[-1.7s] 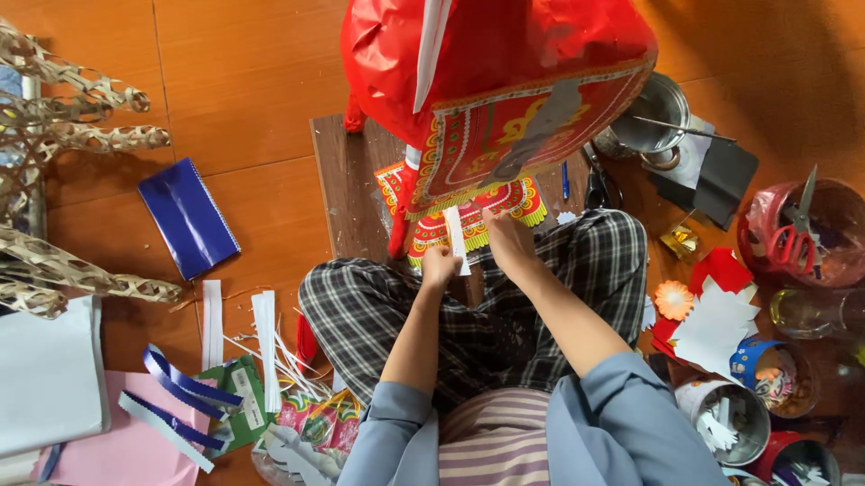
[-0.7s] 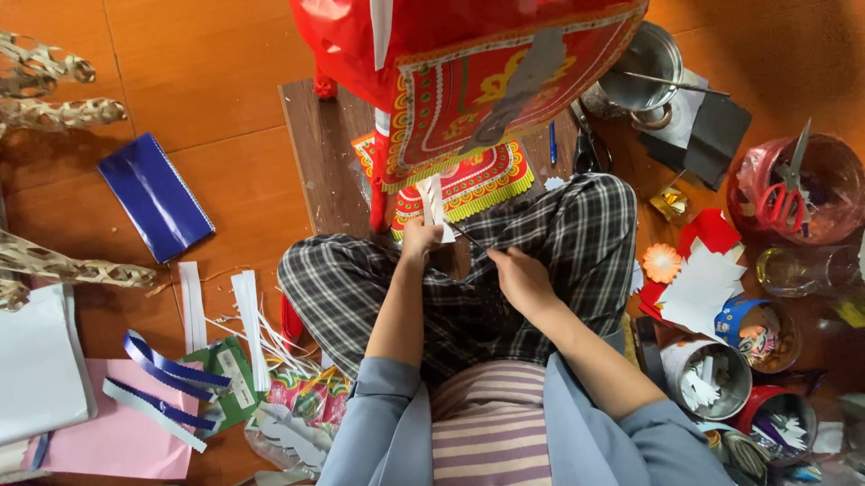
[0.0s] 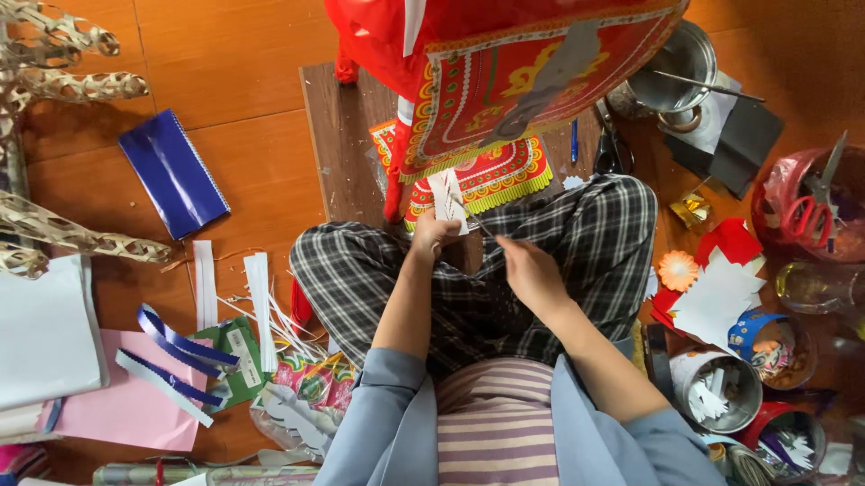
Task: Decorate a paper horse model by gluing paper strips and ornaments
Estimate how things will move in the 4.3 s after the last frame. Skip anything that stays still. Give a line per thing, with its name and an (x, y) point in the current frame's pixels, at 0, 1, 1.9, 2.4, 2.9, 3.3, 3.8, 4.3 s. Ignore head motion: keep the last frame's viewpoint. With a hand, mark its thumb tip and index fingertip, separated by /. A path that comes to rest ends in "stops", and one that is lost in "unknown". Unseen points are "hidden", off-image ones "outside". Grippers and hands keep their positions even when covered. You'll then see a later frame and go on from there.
yellow paper mane with white backing: (447, 201) (457, 202) (450, 198) (451, 205) (455, 216) (470, 239) (580, 203) outside
thin wooden glue stick: (484, 229) hidden (470, 247) (681, 155) hidden hidden hidden (715, 112)
left hand: (461, 221)/(452, 209) (454, 208)/(456, 209) (435, 196)/(448, 199) (448, 228)/(456, 204) (460, 246)/(469, 228) (449, 253)/(427, 212) (476, 290)/(444, 207) (601, 213)/(588, 103)
right hand: (510, 255)/(498, 238) (478, 182)/(471, 170) (501, 279)/(492, 255) (674, 189)/(678, 168) unknown

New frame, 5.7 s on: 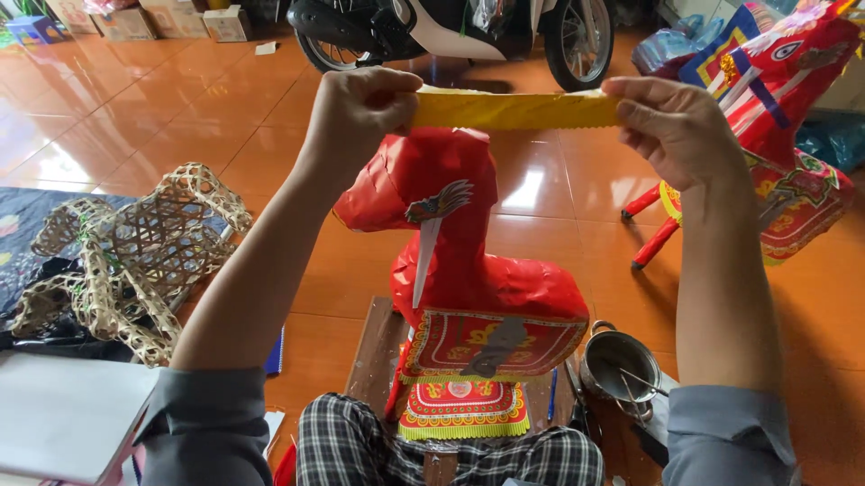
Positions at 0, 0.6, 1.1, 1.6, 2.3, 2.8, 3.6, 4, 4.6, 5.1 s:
yellow paper mane with white backing: (511, 109) (509, 132) (508, 135) (482, 143) (466, 143) (466, 143) (473, 143) (468, 142) (473, 137) (475, 139)
left hand: (413, 102)/(422, 85) (431, 116)/(436, 110) (432, 116)/(433, 110) (427, 117)/(427, 113) (426, 116)/(425, 116) (426, 116)/(425, 115) (425, 119)/(421, 120) (425, 119)/(419, 118) (421, 122)/(424, 119) (431, 128)/(431, 118)
right hand: (619, 107)/(609, 85) (604, 146)/(591, 126) (601, 151)/(595, 132) (549, 196)/(545, 189) (501, 221)/(500, 217) (486, 223)/(480, 215) (503, 216)/(506, 191) (489, 201)/(502, 169) (514, 232)/(520, 213) (499, 199)/(510, 170)

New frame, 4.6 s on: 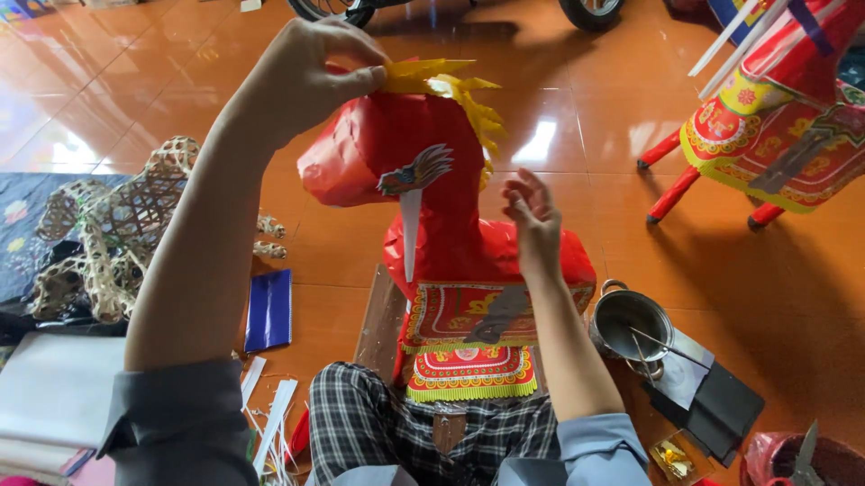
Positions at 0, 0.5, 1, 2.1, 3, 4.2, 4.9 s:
red paper horse model: (453, 250) (453, 250) (453, 250) (468, 231) (502, 239) (461, 257) (458, 260)
yellow paper mane with white backing: (453, 88) (456, 91) (427, 136) stops
left hand: (384, 74)/(389, 70) (394, 81)/(398, 69) (283, 228)/(295, 227) (413, 362)/(409, 344) (426, 400)/(433, 387) (406, 363)/(401, 347) (417, 355)/(410, 343)
right hand: (507, 195)/(514, 172) (486, 160)/(498, 125) (536, 294)/(548, 277) (423, 300)/(414, 279) (402, 256)/(413, 269) (489, 307)/(498, 294) (614, 359)/(623, 354)

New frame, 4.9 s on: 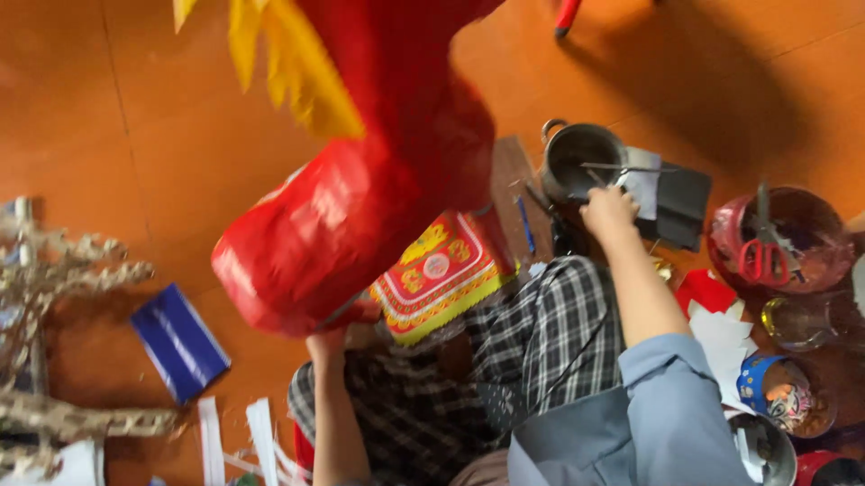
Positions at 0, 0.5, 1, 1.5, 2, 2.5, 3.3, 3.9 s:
red paper horse model: (378, 175) (352, 157) (378, 145) (384, 159) (390, 156) (395, 174) (398, 178) (387, 176)
thin wooden glue stick: (599, 182) (573, 187) (583, 200) (473, 159) (483, 104) (445, 183) (429, 287) (327, 349)
left hand: (388, 303)/(373, 293) (370, 268)/(382, 267) (375, 314)/(367, 310) (371, 327)/(361, 316) (370, 322)/(360, 309) (384, 319)/(366, 305) (376, 326)/(363, 314) (378, 323)/(365, 315)
right hand: (584, 204)/(589, 195) (588, 222)/(589, 210) (590, 210)/(579, 203) (534, 246)/(521, 218) (522, 203)/(528, 185) (488, 224)/(494, 218) (469, 296)/(463, 293) (395, 332)/(371, 324)

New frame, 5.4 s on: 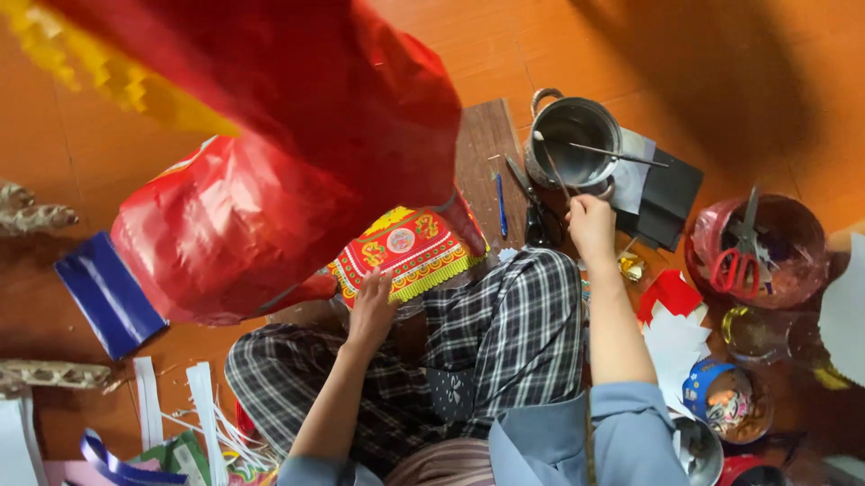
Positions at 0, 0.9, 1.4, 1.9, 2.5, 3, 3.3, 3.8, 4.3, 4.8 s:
thin wooden glue stick: (554, 170) (457, 235) (479, 266) (465, 285) (461, 229) (558, 201) (631, 179) (577, 179) (518, 178) (526, 166)
white fringed paper strip: (207, 418) (207, 418) (207, 418) (207, 418) (207, 418) (198, 389) (217, 428) (201, 385) (251, 376) (424, 346)
left hand: (398, 301)/(390, 271) (393, 307)/(393, 285) (382, 307)/(383, 293) (374, 312)/(370, 304) (178, 459)/(172, 457) (186, 414)/(193, 410) (209, 378)/(195, 373) (181, 392)/(178, 387) (204, 442)/(211, 428) (388, 433)/(316, 420)
right hand: (572, 200)/(565, 201) (434, 289)/(425, 273) (439, 300)/(435, 285) (451, 331)/(439, 314) (417, 285)/(402, 261) (511, 315)/(511, 307) (545, 260)/(553, 246) (621, 241)/(602, 220) (447, 314)/(443, 298) (475, 360)/(461, 384)

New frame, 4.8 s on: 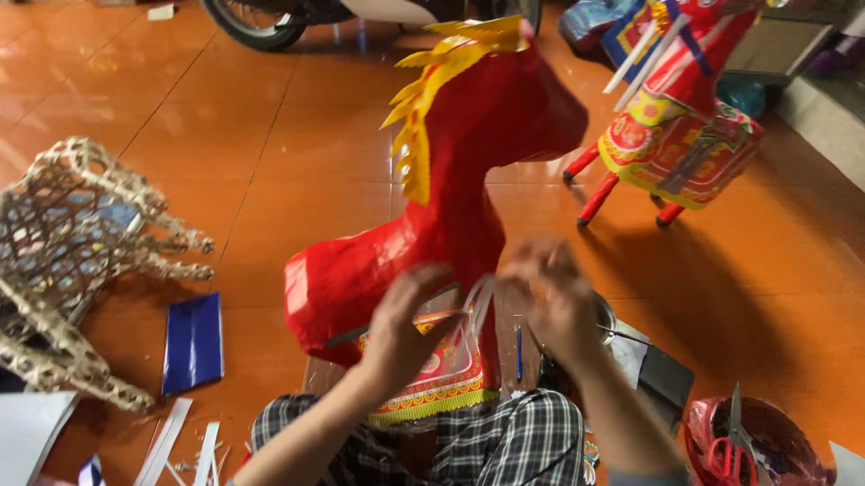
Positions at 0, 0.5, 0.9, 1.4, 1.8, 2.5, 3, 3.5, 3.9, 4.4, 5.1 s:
white fringed paper strip: (474, 313) (480, 207) (472, 192) (381, 250) stops
small wing-shaped paper ornament: hidden hidden hidden hidden hidden hidden outside outside outside outside (537, 395)
left hand: (462, 310)/(447, 270) (481, 145)/(411, 31) (494, 120)/(423, 33) (479, 127)/(407, 34) (383, 214)/(330, 156) (350, 390)/(347, 366) (564, 456)/(573, 441) (573, 474)/(587, 466) (572, 472)/(587, 466) (573, 472)/(586, 466) (518, 399)/(520, 397)
right hand: (507, 278)/(502, 273) (508, 122)/(511, 117) (511, 119)/(536, 98) (565, 170)/(554, 190) (518, 216)/(515, 249) (557, 343)/(534, 349) outside (583, 464)/(588, 462) outside outside (541, 401)/(546, 396)

